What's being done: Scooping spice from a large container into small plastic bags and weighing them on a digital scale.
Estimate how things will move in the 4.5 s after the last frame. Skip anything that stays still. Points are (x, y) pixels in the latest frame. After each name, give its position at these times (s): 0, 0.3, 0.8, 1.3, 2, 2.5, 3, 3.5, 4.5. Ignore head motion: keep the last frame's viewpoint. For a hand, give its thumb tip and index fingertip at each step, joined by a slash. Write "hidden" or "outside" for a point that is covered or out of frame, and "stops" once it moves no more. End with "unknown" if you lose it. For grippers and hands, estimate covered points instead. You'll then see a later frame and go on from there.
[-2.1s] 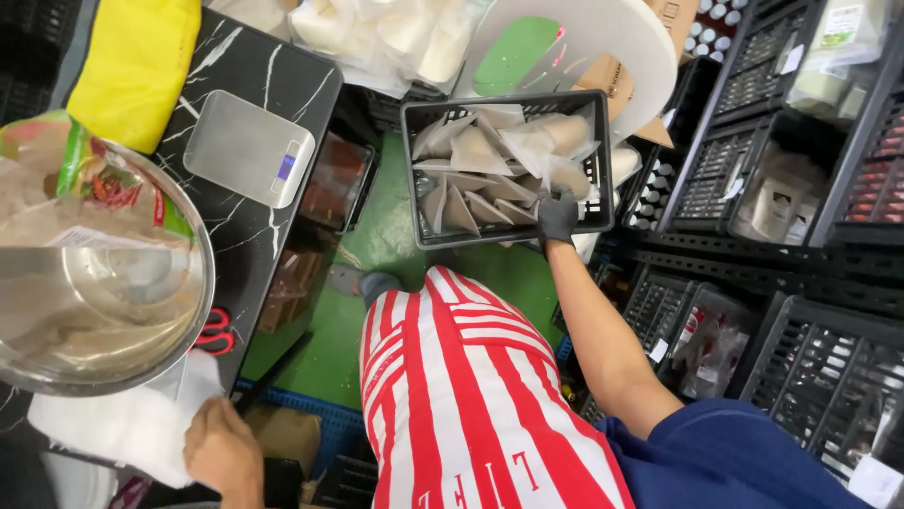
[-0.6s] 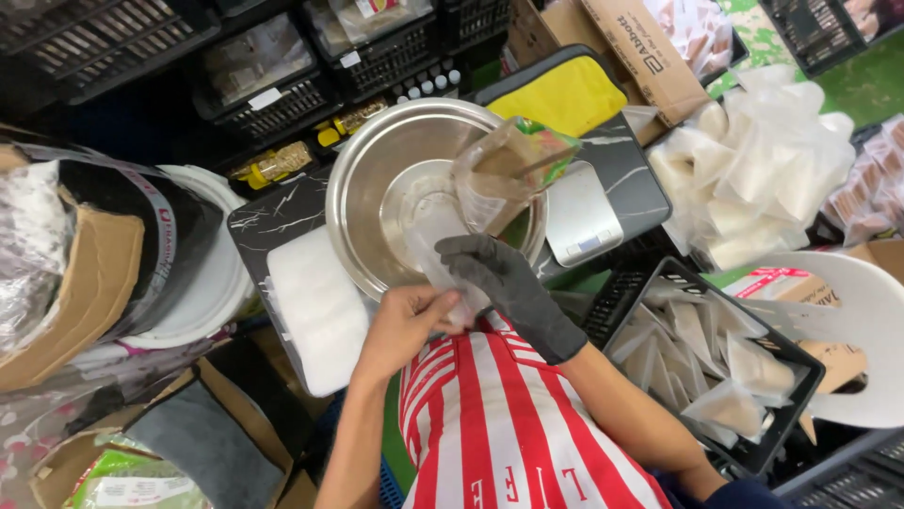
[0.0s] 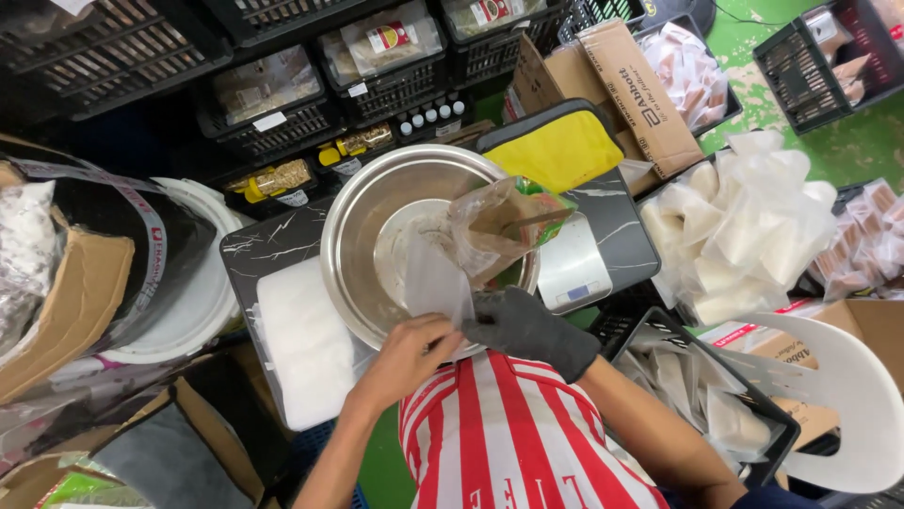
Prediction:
small clear plastic bag: (438, 280) (398, 261) (398, 243) (405, 266) (418, 282) (416, 301) (430, 296) (435, 302) (456, 402)
left hand: (456, 334)/(448, 356) (429, 310)/(434, 333) (435, 309)/(424, 282) (458, 326)/(464, 300) (364, 301)/(360, 302) (346, 293)/(346, 296) (360, 297)/(351, 282) (370, 299)/(376, 297) (501, 404)/(511, 355)
right hand: (465, 331)/(477, 329) (449, 297)/(462, 303) (453, 267)/(448, 276) (460, 294)/(452, 303) (453, 299)/(467, 318) (462, 296)/(459, 312) (468, 293)/(461, 308) (467, 294)/(464, 320) (506, 381)/(513, 377)

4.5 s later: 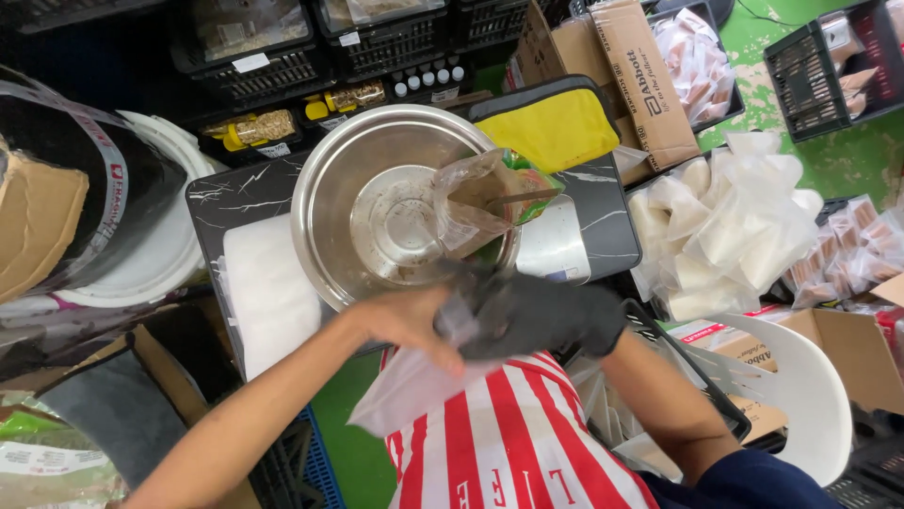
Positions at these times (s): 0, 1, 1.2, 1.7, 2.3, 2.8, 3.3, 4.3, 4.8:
small clear plastic bag: (421, 375) (459, 289) (441, 276) (440, 253) (402, 250) (401, 237) (424, 217) (428, 242) (445, 254)
metal spoon: (520, 198) (507, 199) (505, 200) (468, 209) (521, 215) (544, 203) (555, 204) (512, 201) (504, 217)
left hand: (466, 381)/(483, 333) (419, 246)/(426, 252) (405, 231)/(407, 243) (405, 206)/(411, 219) (385, 223)/(369, 212) (438, 260)/(381, 202) (453, 262)/(409, 176) (472, 277)/(404, 208) (484, 290)/(427, 220)
right hand: (474, 358)/(482, 356) (471, 186)/(486, 197) (514, 187)/(517, 175) (487, 205)/(474, 205) (575, 190)/(551, 199) (611, 193)/(593, 196) (645, 169)/(623, 177) (523, 206)/(518, 197) (524, 200)/(525, 205)

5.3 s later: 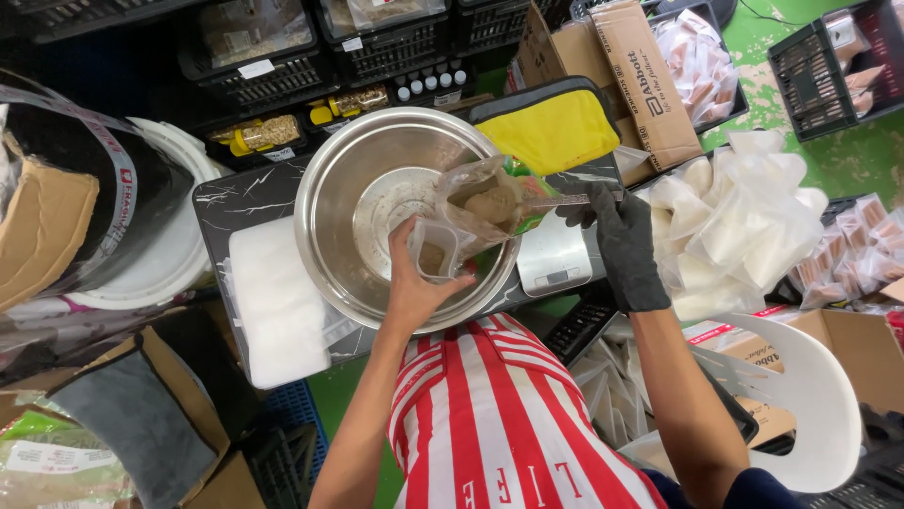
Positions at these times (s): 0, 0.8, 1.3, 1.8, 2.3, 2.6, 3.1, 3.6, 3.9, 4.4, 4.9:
small clear plastic bag: (432, 250) (426, 233) (419, 221) (446, 224) (414, 214) (427, 219) (409, 212) (401, 215) stops
metal spoon: (534, 204) (536, 204) (560, 194) (500, 215) (505, 203) (490, 206) (515, 173) (494, 189) (490, 200) (475, 207) (506, 217)
left hand: (472, 282)/(413, 218) (468, 266)/(406, 193) (452, 264)/(402, 182) (470, 273)/(426, 185) (452, 242)/(393, 177) (464, 241)/(404, 178) (448, 233)/(383, 174) (449, 252)/(412, 254) (434, 238)/(439, 245) (436, 234)/(442, 244) (441, 229)/(444, 235)
right hand: (585, 182)/(569, 194) (592, 186)/(570, 192) (643, 172)/(619, 180) (542, 187)/(523, 201) (560, 223)/(539, 215) (536, 227)/(537, 216) (576, 192)/(566, 191) (507, 204)/(496, 191) (491, 206)/(488, 197) (491, 200)/(481, 203) (524, 181)/(520, 205)

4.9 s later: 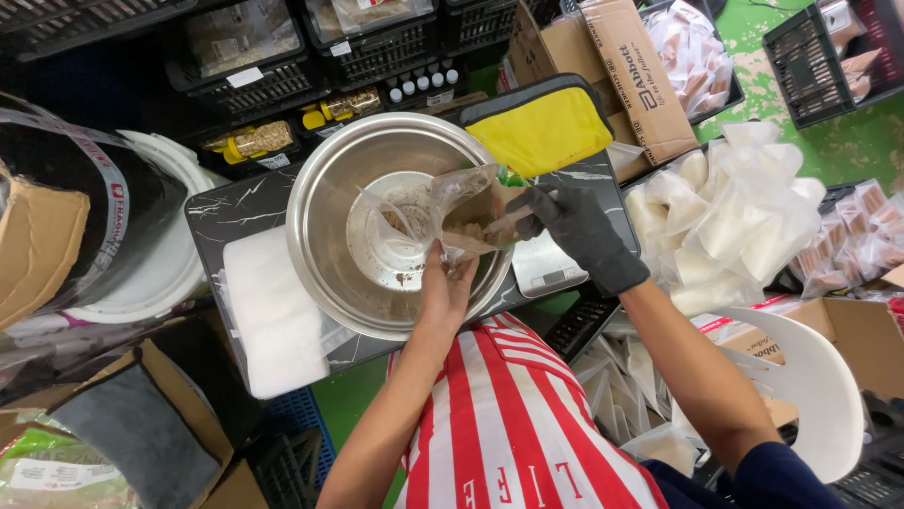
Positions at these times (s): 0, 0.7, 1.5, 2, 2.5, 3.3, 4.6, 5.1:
small clear plastic bag: (398, 222) (401, 225) (400, 223) (424, 231) (407, 225) (392, 230) (396, 226) (408, 237)
metal spoon: (501, 223) (531, 205) (558, 210) (495, 216) (428, 253) (467, 209) (532, 208) (546, 215)
left hand: (437, 236)/(441, 240) (448, 254)/(352, 197) (432, 245)/(371, 185) (429, 268)/(390, 190) (427, 260)/(376, 185) (436, 258)/(424, 250) (430, 246)/(355, 191) (438, 263)/(375, 200)
right hand: (518, 187)/(515, 211) (587, 187)/(569, 196) (652, 165)/(615, 180) (548, 172)/(530, 190) (442, 273)/(458, 254) (476, 207)/(475, 203) (589, 187)/(574, 200) (632, 168)/(603, 184)

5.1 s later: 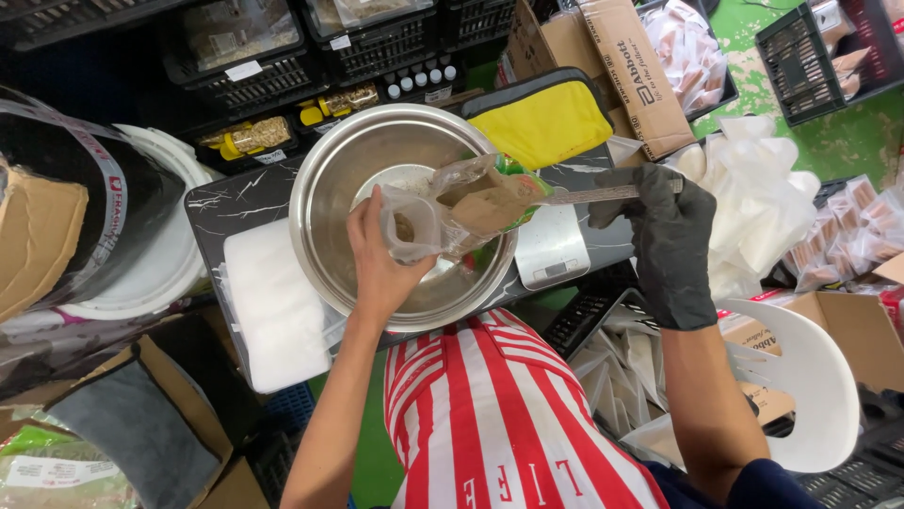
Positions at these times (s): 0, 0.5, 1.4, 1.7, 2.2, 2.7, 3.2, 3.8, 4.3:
small clear plastic bag: (408, 226) (415, 222) (395, 218) (395, 218) (399, 223) (402, 218) (412, 233) (424, 243) (401, 229)
metal spoon: (548, 199) (433, 245) (477, 210) (497, 211) (526, 200) (532, 195) (542, 197) (463, 212) (413, 248)
left hand: (439, 251)/(376, 187) (441, 256)/(382, 181) (436, 242)/(432, 243) (438, 237)/(430, 244) (448, 255)/(346, 203) (431, 239)/(362, 187) (431, 266)/(384, 199) (426, 284)/(398, 202) (421, 258)/(370, 187)
right hand: (633, 150)/(605, 168) (454, 266)/(447, 245) (484, 207)/(488, 205) (510, 187)/(502, 196) (569, 167)/(560, 191) (584, 169)/(573, 188) (610, 141)/(600, 164) (484, 160)/(485, 180) (453, 253)/(459, 239)

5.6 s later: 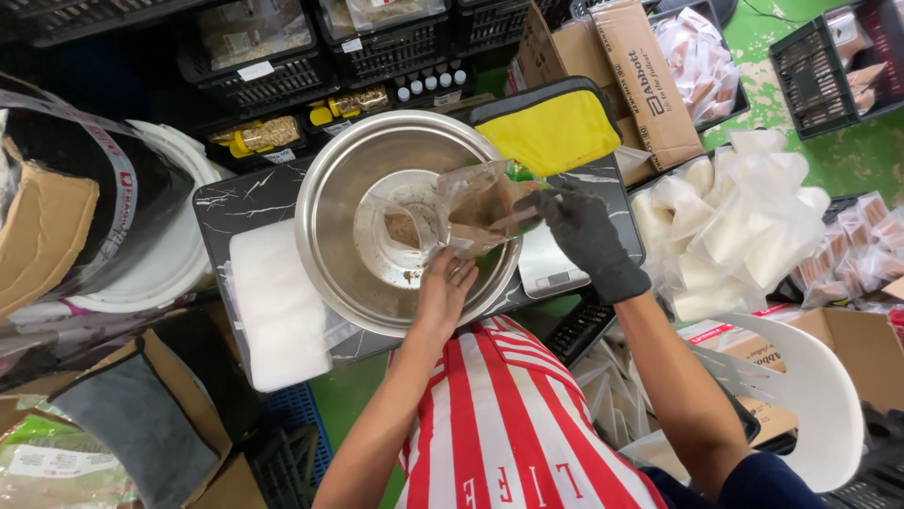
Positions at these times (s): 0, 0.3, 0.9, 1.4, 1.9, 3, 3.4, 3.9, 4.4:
small clear plastic bag: (403, 226) (403, 226) (403, 226) (403, 237) (410, 230) (419, 248) (411, 246) (417, 264) (607, 260)
metal spoon: (511, 218) (518, 205) (481, 221) (536, 208) (557, 203) (434, 258) (422, 273) (566, 231) (697, 192)
left hand: (451, 243)/(454, 244) (452, 249)/(433, 247) (436, 231)/(432, 228) (454, 280)/(355, 224) (438, 253)/(381, 196) (436, 283)/(393, 212) (436, 266)/(377, 205) (437, 296)/(395, 217) (615, 287)/(610, 208)
right hand: (541, 194)/(532, 203) (548, 183)/(538, 187) (498, 214)/(493, 213) (594, 193)/(580, 208) (627, 187)/(611, 198) (449, 278)/(456, 262) (436, 302)/(437, 286) (642, 237)/(617, 233) (814, 207)/(764, 201)

